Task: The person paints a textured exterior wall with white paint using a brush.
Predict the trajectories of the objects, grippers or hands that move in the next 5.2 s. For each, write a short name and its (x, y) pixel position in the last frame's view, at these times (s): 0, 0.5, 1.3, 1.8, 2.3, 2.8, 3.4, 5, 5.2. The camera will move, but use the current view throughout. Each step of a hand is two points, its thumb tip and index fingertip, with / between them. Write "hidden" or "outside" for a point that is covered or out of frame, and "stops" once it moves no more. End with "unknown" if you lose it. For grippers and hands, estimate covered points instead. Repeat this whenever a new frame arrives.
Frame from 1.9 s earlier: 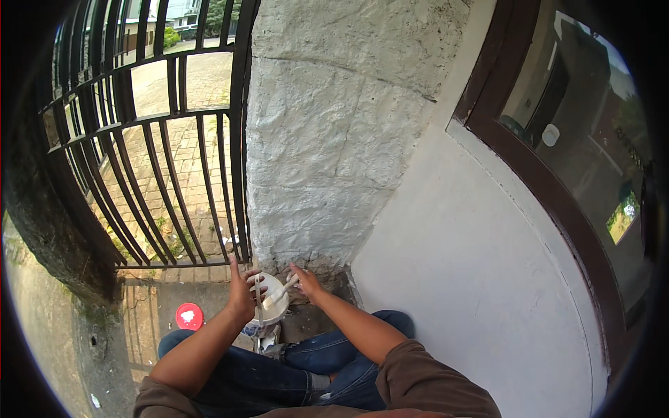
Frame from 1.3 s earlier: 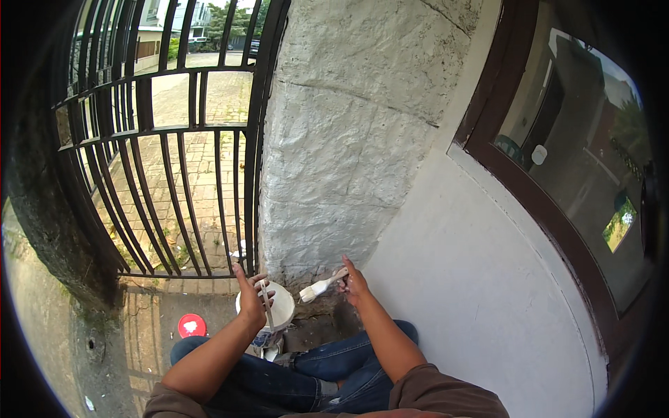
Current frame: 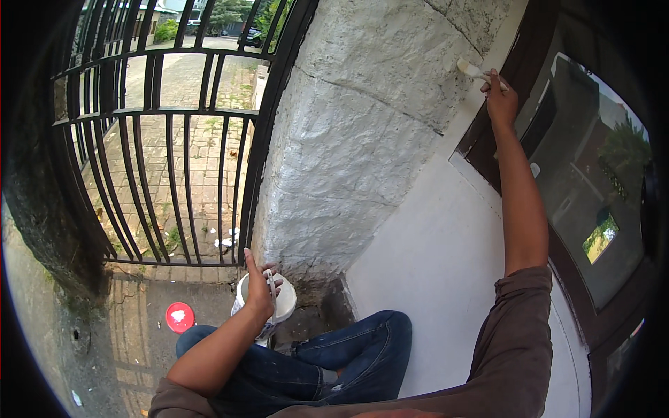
white paintbrush: (478, 73) (473, 69) (470, 63) (459, 58) (457, 65) (464, 55) (461, 51) (463, 82) (463, 79)
right hand: (491, 70)/(483, 75) (480, 65)/(478, 71) (470, 65)/(472, 65) (463, 54)/(462, 58) (464, 61)/(459, 70) (473, 54)/(470, 59) (466, 50)/(467, 51) (477, 70)/(469, 76) (476, 70)/(466, 74)

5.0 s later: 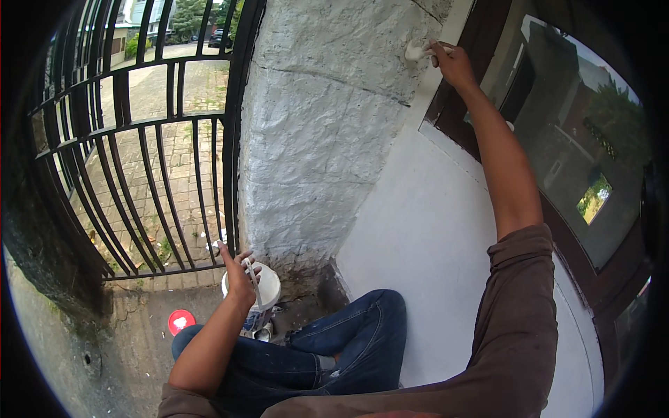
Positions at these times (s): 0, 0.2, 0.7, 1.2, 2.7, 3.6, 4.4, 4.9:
white paintbrush: (425, 52) (425, 49) (430, 46) (432, 48) (407, 97) (422, 66) (431, 71) (296, 251)
right hand: (438, 38)/(431, 45) (437, 38)/(428, 44) (445, 37)/(435, 41) (447, 43)/(436, 46) (419, 88)/(412, 96) (431, 64)/(431, 68) (432, 66)/(434, 69) (303, 253)/(302, 250)

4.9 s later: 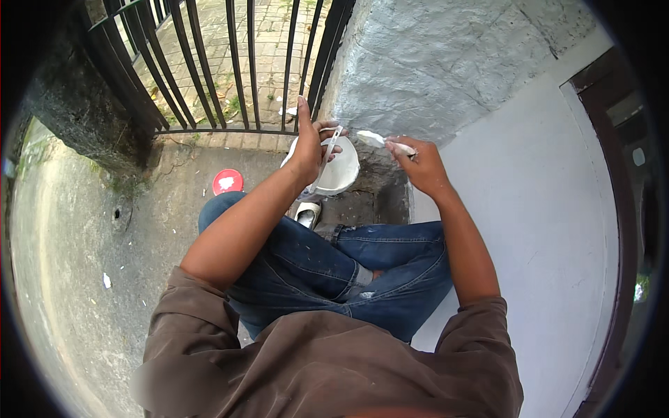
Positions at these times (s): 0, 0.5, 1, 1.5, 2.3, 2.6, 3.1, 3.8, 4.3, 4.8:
white paintbrush: (384, 142) (369, 170) (357, 193) (468, 148) hidden hidden hidden hidden hidden hidden
white paint bucket with handle: (324, 167) (355, 184) (363, 192) (422, 143) (513, 103) (395, 150) (303, 173) (310, 178) (313, 164) (313, 178)
left hand: (299, 99)/(338, 126) (338, 141)/(369, 160) (340, 142)/(376, 163) (419, 18)/(445, 77) unknown
right hand: (392, 147)/(390, 144) (340, 195)/(331, 187) (355, 193)/(355, 187) (499, 160)/(487, 161) unknown

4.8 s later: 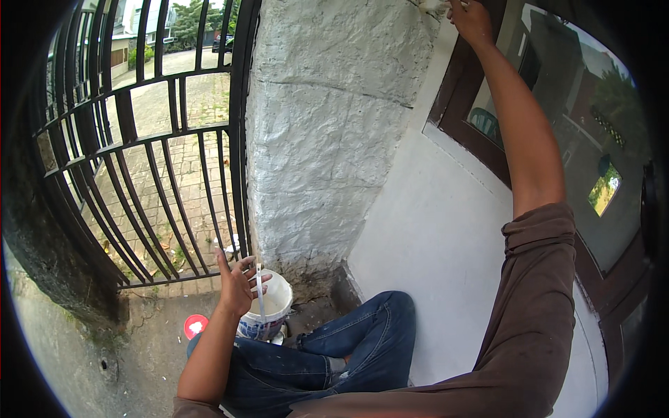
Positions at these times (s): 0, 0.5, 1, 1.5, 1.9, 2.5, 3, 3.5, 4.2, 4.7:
white paintbrush: (440, 6) (442, 28) (441, 31) (441, 27) (442, 24) (443, 31) (452, 44) (441, 49) (301, 275) (307, 273)
white paint bucket with handle: (262, 304) (263, 298) (264, 304) (267, 301) (269, 304) (264, 303) (268, 302) (263, 300) (267, 294) (285, 296)
left hand: (217, 251)/(255, 258) (218, 251)/(256, 258) (224, 255)/(260, 265) (226, 254)/(262, 265) (228, 254)/(264, 265) (221, 256)/(256, 264) (228, 251)/(263, 261) (223, 253)/(257, 261) (229, 255)/(255, 265) (239, 274)/(266, 271)
right hand: outside (447, 20)/(448, 24) (444, 17)/(448, 26) (454, 10)/(456, 18) (455, 8)/(460, 23) (451, 17)/(454, 29) (455, 32)/(455, 37) (445, 44)/(445, 49) (314, 270)/(309, 275) (274, 304)/(279, 310)

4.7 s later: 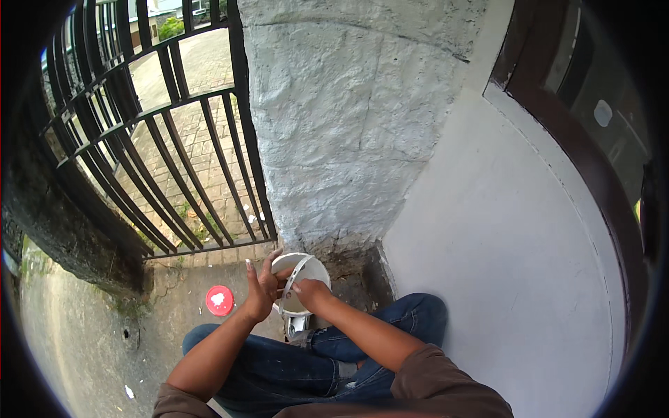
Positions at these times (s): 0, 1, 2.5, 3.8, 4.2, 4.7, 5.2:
white paintbrush: (330, 260) (344, 256) (517, 1) (511, 3) (508, 15) outside outside
white paint bucket with handle: (299, 286) (304, 283) (274, 280) (286, 292) stops
left hand: (243, 260)/(283, 252) (229, 241)/(288, 223) (207, 231)/(272, 228) (216, 240)/(278, 234) (229, 241)/(286, 240) stops
right hand: (293, 286)/(299, 292) (372, 243)/(363, 253) outside (520, 0)/(522, 5) outside/(518, 8) outside outside/(494, 1)

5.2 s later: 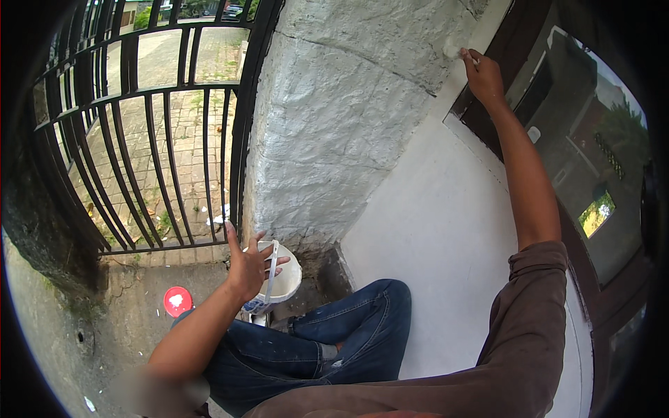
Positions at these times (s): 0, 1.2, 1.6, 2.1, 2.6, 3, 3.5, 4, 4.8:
white paintbrush: (460, 52) (462, 66) (477, 49) (460, 78) (443, 89) (456, 79) (485, 59) (447, 85) (459, 87)
right hand: (462, 51)/(464, 55) (466, 60)/(466, 64) (486, 56)/(484, 59) (465, 88)/(465, 82) (441, 110)/(444, 99) (467, 83)/(466, 78) (484, 67)/(485, 61) (434, 110)/(450, 91) (462, 93)/(464, 86)

